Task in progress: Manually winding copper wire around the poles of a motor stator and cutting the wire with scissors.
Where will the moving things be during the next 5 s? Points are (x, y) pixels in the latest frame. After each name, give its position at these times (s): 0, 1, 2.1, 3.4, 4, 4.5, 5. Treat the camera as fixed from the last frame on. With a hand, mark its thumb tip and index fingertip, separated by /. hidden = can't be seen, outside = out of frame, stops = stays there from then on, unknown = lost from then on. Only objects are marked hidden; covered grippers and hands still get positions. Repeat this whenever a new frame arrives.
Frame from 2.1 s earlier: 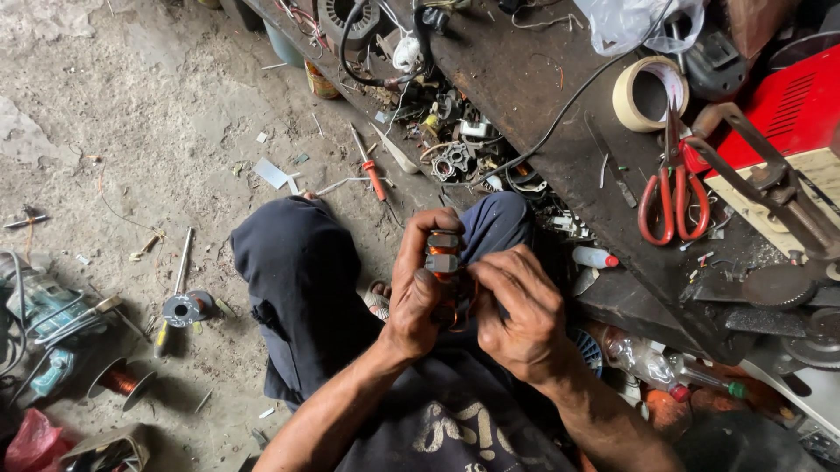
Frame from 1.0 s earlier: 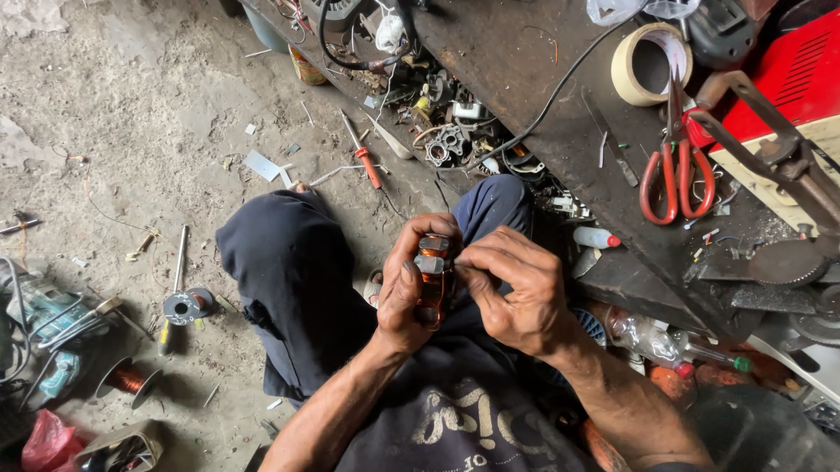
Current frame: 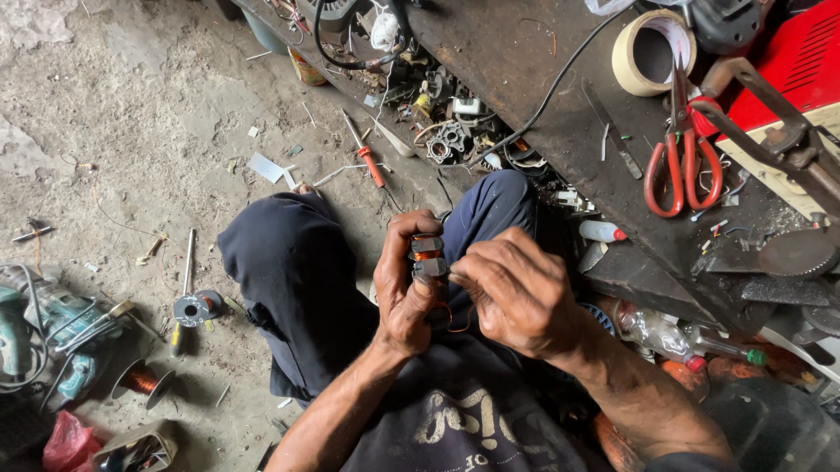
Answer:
motor stator with copper coils: (428, 260) (435, 309) (451, 265) (473, 262) stops
red-handled scissors: (681, 142) (681, 142) (690, 140) (533, 304) (525, 305) (522, 312) (519, 309)
loose length of copper wire: (453, 321) (483, 367) hidden hidden hidden (482, 350) (476, 348)
left hand: (428, 280)/(441, 228) (466, 348)/(457, 265) (408, 215)/(471, 222) (487, 329)/(465, 212) (487, 325)/(463, 213) (486, 331)/(466, 216) (480, 327)/(462, 207)
right hand: (453, 256)/(455, 269) (451, 285)/(441, 293) (696, 179)/(701, 165) (504, 331)/(535, 307) (496, 341)/(531, 315) (510, 322)/(531, 318) (511, 314)/(532, 319)

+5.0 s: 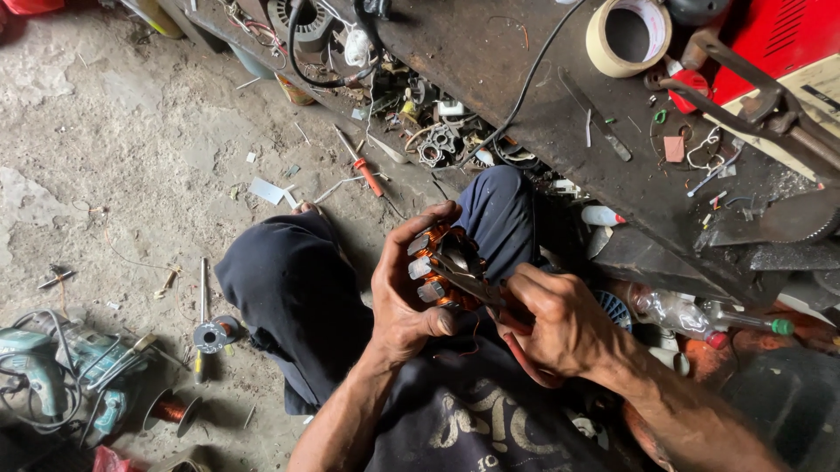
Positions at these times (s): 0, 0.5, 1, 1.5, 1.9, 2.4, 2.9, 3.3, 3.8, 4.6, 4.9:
motor stator with copper coils: (446, 267) (441, 257) (447, 233) (445, 249) (421, 267) (408, 293) (408, 298) (404, 292) (409, 294) (381, 290) (416, 394)
red-handled scissors: (503, 309) (592, 203) (611, 119) stops
loose length of copper wire: (459, 354) (474, 307) (486, 267) (495, 236) (451, 284) (457, 292) (483, 302) (505, 311) (429, 314) (440, 349) (383, 450)
left hand: (459, 333)/(434, 216) (394, 291)/(437, 204) (406, 220)/(430, 194) (415, 235)/(424, 212) (399, 253)/(412, 233) (375, 250)/(408, 258) (361, 267)/(438, 245) (457, 351)/(418, 241) (429, 315)/(412, 252) (390, 338)/(402, 266) (394, 467)/(439, 359)
right hand: (501, 314)/(521, 317) (552, 223)/(585, 201) (457, 263)/(463, 228) (519, 220)/(514, 203) (513, 288)/(499, 289) (491, 274)/(478, 250) (405, 343)/(419, 311) (484, 351)/(477, 355) (448, 319)/(438, 304) (455, 347)/(439, 291) (514, 410)/(505, 420)

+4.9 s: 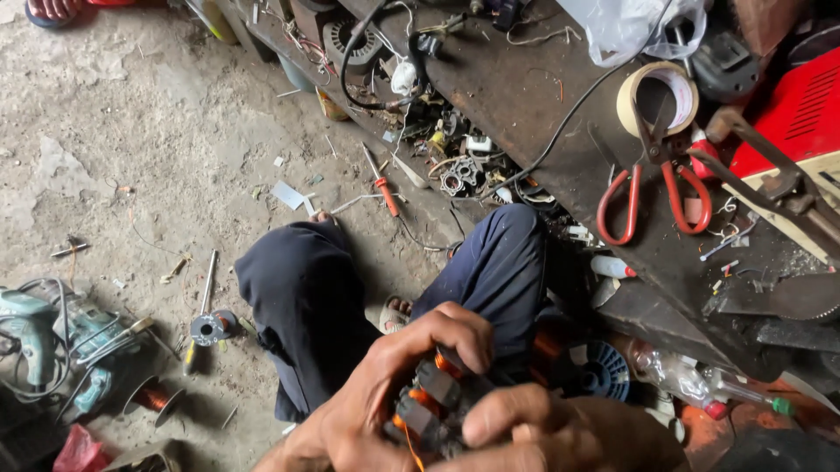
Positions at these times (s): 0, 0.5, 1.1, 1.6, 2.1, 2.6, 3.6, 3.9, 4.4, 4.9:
motor stator with copper coils: (436, 406) (414, 420) (379, 442) (406, 312) (406, 293) (408, 296) (415, 340) (416, 359) (388, 351) (317, 317)
loose length of copper wire: (413, 450) hidden hidden hidden (423, 298) (426, 302) (422, 339) (418, 344) (391, 333) (366, 323)
right hand: (522, 441)/(513, 449) (433, 423)/(418, 445) (402, 437)/(373, 397) (472, 381)/(454, 341) (434, 301)/(421, 301) (432, 303)/(433, 308) (433, 322)/(430, 332) (425, 338)/(428, 348) (410, 333)/(408, 338) (341, 322)/(320, 289)

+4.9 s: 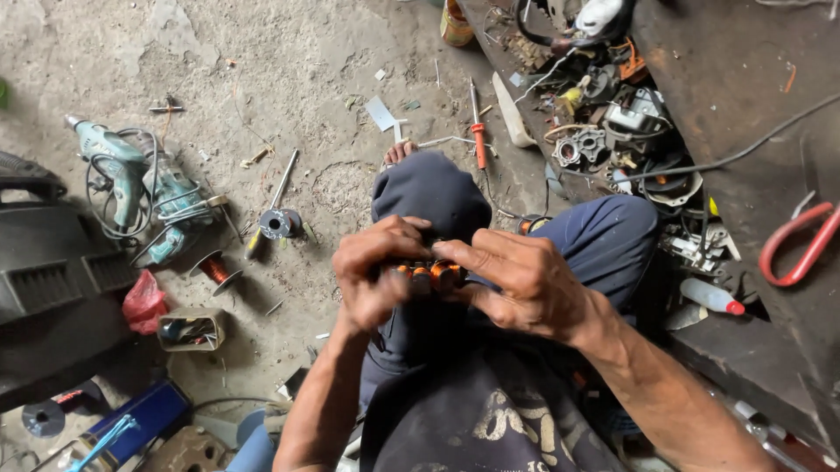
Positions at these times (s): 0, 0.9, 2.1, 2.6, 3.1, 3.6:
motor stator with copper coils: (427, 275) (414, 266) (384, 268) (381, 275) (384, 244) (399, 283)
loose length of copper wire: (477, 298) (434, 264) (415, 260) (402, 257) hidden hidden
left hand: (411, 278)/(430, 258) (430, 272)/(411, 246) (405, 282)/(393, 256) (402, 291)/(381, 263) (373, 249)/(355, 225) (422, 299)/(407, 256)
right hand: (447, 287)/(436, 245) (442, 279)/(429, 273) (420, 249)/(432, 252) (411, 253)/(414, 263) (410, 253)/(402, 234) (438, 275)/(412, 265)

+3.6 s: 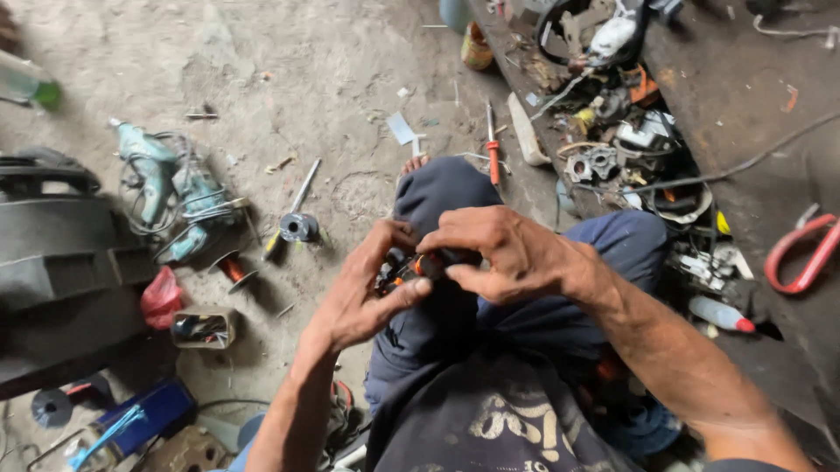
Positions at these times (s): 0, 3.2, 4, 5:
motor stator with copper coils: (411, 271) (523, 439) (594, 208) (618, 203)
red-handled scissors: (808, 249) (808, 249) outside (781, 228)
left hand: (433, 288)/(420, 248) (439, 385)/(493, 442) (573, 139)/(658, 188) (627, 246)/(644, 165)
right hand: (449, 267)/(424, 254) outside/(589, 384) outside (679, 216)/(719, 226)

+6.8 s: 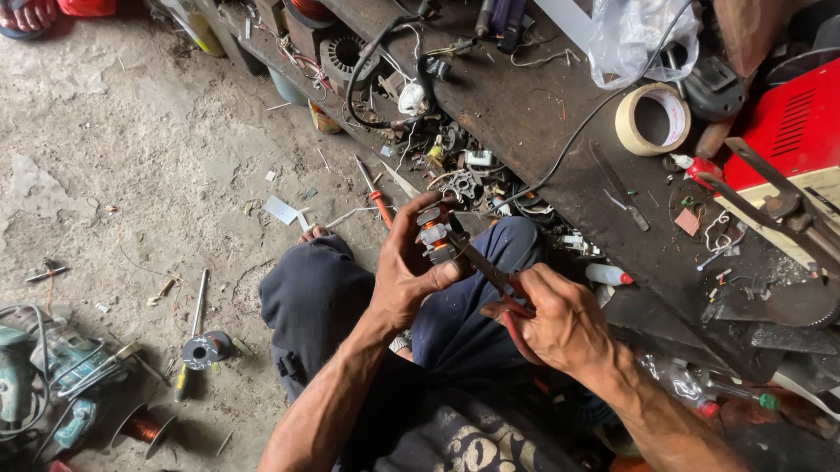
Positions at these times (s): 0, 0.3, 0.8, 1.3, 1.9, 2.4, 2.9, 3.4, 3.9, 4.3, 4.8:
motor stator with copper coils: (440, 235) (437, 227) (437, 229) (447, 237) (458, 251) (443, 266) (455, 274) (451, 285) (449, 278) (447, 282) (456, 288)
red-handled scissors: (509, 291) (509, 298) (513, 294) (519, 289) (531, 294) (552, 272) (517, 248) (500, 236) (507, 237) (552, 246) (639, 258)
left hand: (461, 269)/(438, 192) (468, 266)/(435, 190) (467, 267)/(433, 188) (446, 253)/(444, 198) (422, 219)/(473, 213) (402, 210)/(481, 240) (404, 216)/(481, 245) (425, 239)/(468, 254) (423, 224)/(452, 267) (462, 289)/(458, 262) (468, 305)/(476, 266)
right hand: (484, 316)/(520, 304) (485, 313)/(517, 319) (488, 310)/(522, 321) (491, 305)/(525, 312) (499, 313)/(532, 318) (513, 281)/(533, 268) (467, 266)/(493, 246) (450, 273)/(476, 246) (462, 260)/(487, 246) (496, 267)/(511, 240) (591, 278)/(616, 251)

